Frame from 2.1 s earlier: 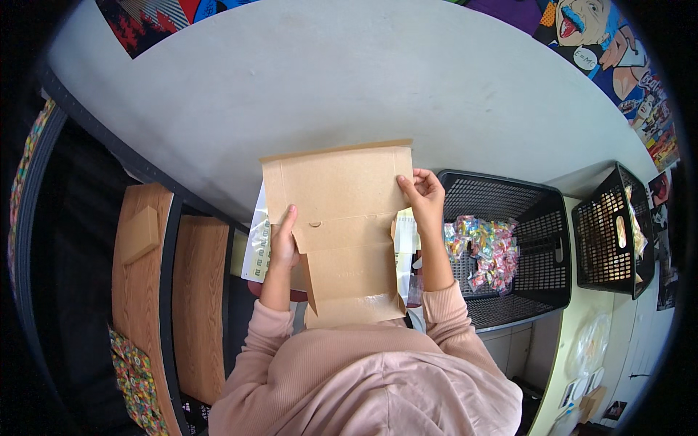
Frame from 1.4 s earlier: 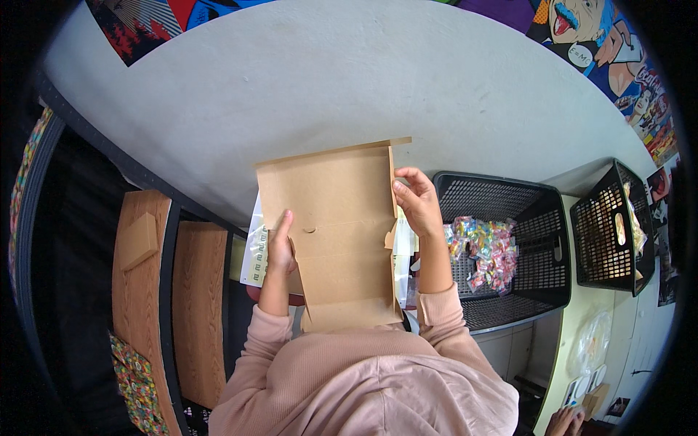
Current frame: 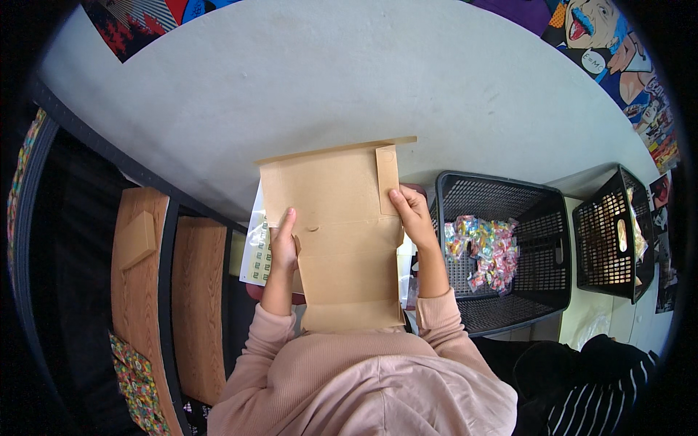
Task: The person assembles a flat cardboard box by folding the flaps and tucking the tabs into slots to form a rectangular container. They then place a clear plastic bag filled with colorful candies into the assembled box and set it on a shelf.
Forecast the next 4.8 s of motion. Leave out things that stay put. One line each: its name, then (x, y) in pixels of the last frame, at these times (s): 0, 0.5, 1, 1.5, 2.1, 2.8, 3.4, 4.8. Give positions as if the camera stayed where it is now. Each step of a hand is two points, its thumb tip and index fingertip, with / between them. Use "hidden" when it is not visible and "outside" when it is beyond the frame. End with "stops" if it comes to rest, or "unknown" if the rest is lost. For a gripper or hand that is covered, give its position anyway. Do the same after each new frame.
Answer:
brown cardboard box: (341, 234) (347, 237) (347, 237) (348, 236) (349, 234) (350, 234) (358, 229) (357, 233)
left hand: (289, 209)/(291, 196) (295, 211)/(293, 196) (296, 210)/(294, 199) (302, 214)/(291, 195) (274, 179)/(294, 167) (285, 150)/(306, 154) (306, 184)/(317, 188) (293, 148)/(300, 165)
right hand: (392, 190)/(381, 197) (406, 162)/(397, 175) (399, 166)/(386, 175) (388, 184)/(378, 185) (390, 179)/(378, 181) (394, 179)/(381, 180) (406, 176)/(393, 176) (403, 182)/(390, 183)

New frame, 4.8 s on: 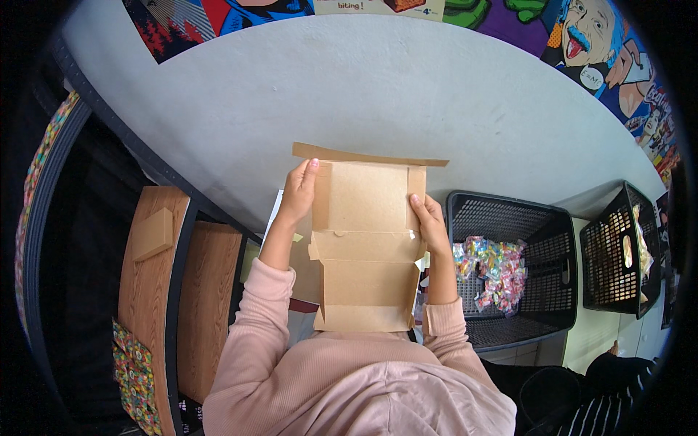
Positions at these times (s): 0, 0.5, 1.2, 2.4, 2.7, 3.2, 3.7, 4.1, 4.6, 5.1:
brown cardboard box: (369, 242) (363, 241) (361, 240) (360, 242) (361, 242) (359, 243) (360, 244) (362, 243) (364, 219) (353, 211)
left hand: (314, 159)/(319, 176) (302, 156)/(315, 161) (296, 154)/(308, 160) (311, 158)/(324, 138) (307, 158)/(326, 143) (306, 160)/(323, 147) (303, 155)/(325, 151) (301, 156)/(325, 149) (303, 192)/(327, 174) (309, 207)/(313, 198)
right hand: (413, 196)/(401, 197) (427, 157)/(423, 163) (431, 165)/(430, 153) (412, 153)/(412, 154) (413, 154)/(414, 156) (410, 158)/(405, 157) (416, 153)/(413, 167) (414, 151)/(410, 162) (438, 144)/(428, 149) (433, 178)/(414, 163)

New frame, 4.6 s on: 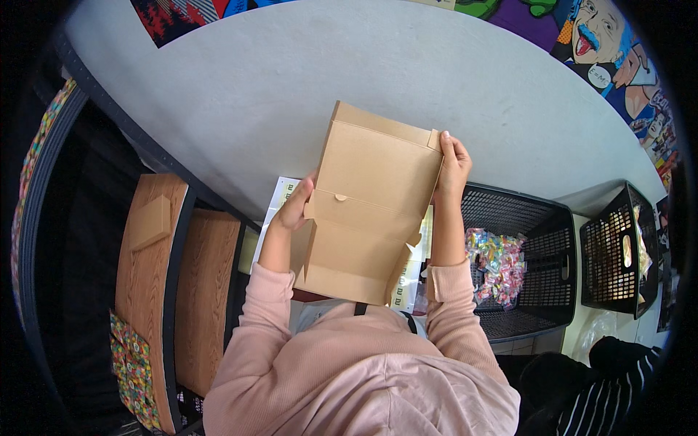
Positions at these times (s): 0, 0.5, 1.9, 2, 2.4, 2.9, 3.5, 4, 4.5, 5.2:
brown cardboard box: (369, 207) (357, 198) (335, 210) (330, 213) (324, 211) (323, 212) (312, 216) stops
left hand: (307, 177)/(332, 160) (312, 194)/(316, 184) (335, 220)/(334, 199) (340, 226)/(331, 201) (350, 229)/(339, 199) (356, 237)/(345, 200) (355, 241)/(346, 212) (349, 236)/(340, 208) (347, 230)/(343, 206) (352, 235)/(346, 210)
right hand: (445, 134)/(435, 138) (441, 167)/(421, 151) (399, 227)/(403, 212) (400, 227)/(407, 218) (408, 231)/(401, 216) (379, 251)/(384, 225) (372, 237)/(391, 221) (370, 225)/(386, 212) (364, 223)/(382, 209) (374, 227)/(380, 220)

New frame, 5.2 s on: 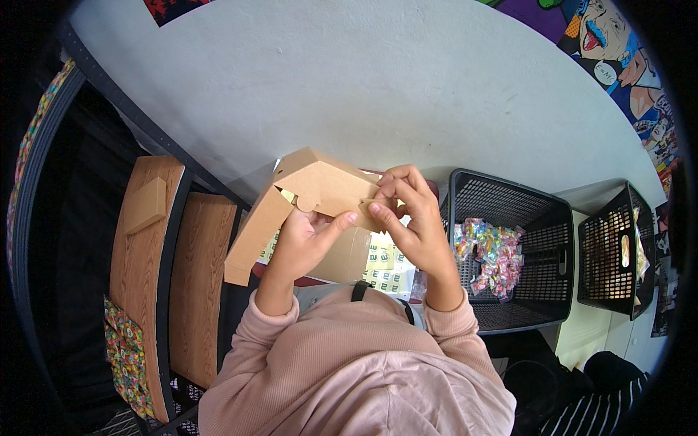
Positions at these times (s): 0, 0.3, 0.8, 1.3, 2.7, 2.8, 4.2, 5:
brown cardboard box: (316, 193) (318, 188) (322, 193) (327, 190) (355, 252) (354, 253) (356, 253) (350, 244)
left hand: (352, 214)/(346, 189) (351, 214)/(344, 186) (351, 214)/(344, 186) (346, 211)/(336, 178) (359, 238)/(366, 245) (359, 239)/(366, 247) (362, 239)/(366, 250) (359, 243)/(357, 252)
right hand: (375, 206)/(382, 200) (371, 207)/(378, 198) (363, 236)/(375, 201) (355, 272)/(354, 230) (390, 251)/(379, 243) (390, 252)/(378, 245) (391, 257)/(383, 250) (378, 260)/(372, 220)

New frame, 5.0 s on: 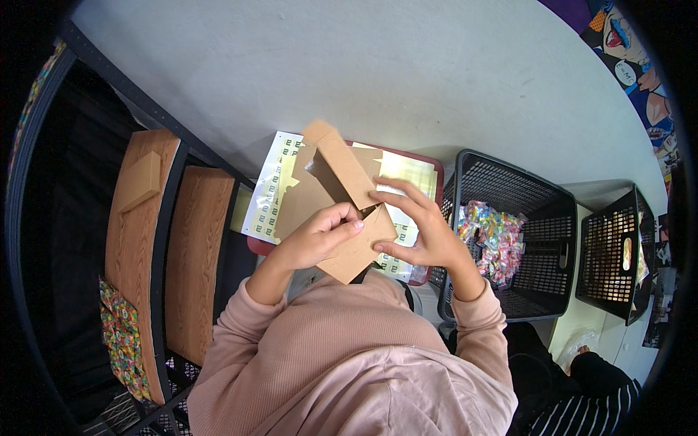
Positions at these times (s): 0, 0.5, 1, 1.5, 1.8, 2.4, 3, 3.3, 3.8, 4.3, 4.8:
brown cardboard box: (351, 223) (349, 224) (355, 220) (355, 221) (352, 219) (368, 177) (387, 200) (380, 206) (373, 197) (362, 184) (360, 189)
left hand: (360, 223)/(358, 231) (362, 222)/(367, 221) (363, 216)/(367, 217) (365, 219)/(369, 219) (365, 224)/(367, 220) (353, 234)/(361, 229) (346, 209)/(359, 185) (381, 190)/(377, 165) (379, 198)/(370, 160) stops
right hand: (380, 242)/(376, 198) (377, 238)/(384, 183) (390, 232)/(393, 187) (390, 238)/(390, 199) (386, 235)/(391, 195) (435, 178)/(397, 169) (423, 165)/(413, 140) (422, 172)/(406, 147) (402, 180)/(419, 162) (393, 177)/(422, 162) (404, 175)/(411, 167)

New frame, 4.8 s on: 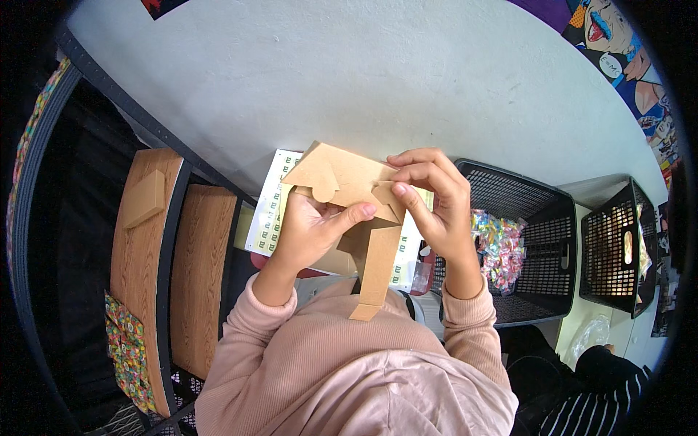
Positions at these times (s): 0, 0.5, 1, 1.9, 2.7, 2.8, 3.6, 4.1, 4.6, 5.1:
brown cardboard box: (354, 202) (353, 189) (356, 202) (356, 219) (340, 244) (332, 236) (340, 251) stops
left hand: (371, 207)/(359, 172) (369, 201)/(359, 169) (360, 194)/(358, 172) (360, 205)/(367, 187) (338, 247)/(349, 230) (334, 237)/(342, 217) (346, 232)/(345, 234) (351, 231)/(351, 234) stops
right hand: (395, 186)/(401, 179) (390, 197)/(395, 178) (366, 242)/(394, 193) (353, 258)/(383, 211) (367, 243)/(362, 211) (362, 239)/(362, 208) (370, 248)/(365, 232) (379, 243)/(373, 223) (378, 249)/(371, 244) (378, 252)/(370, 244)

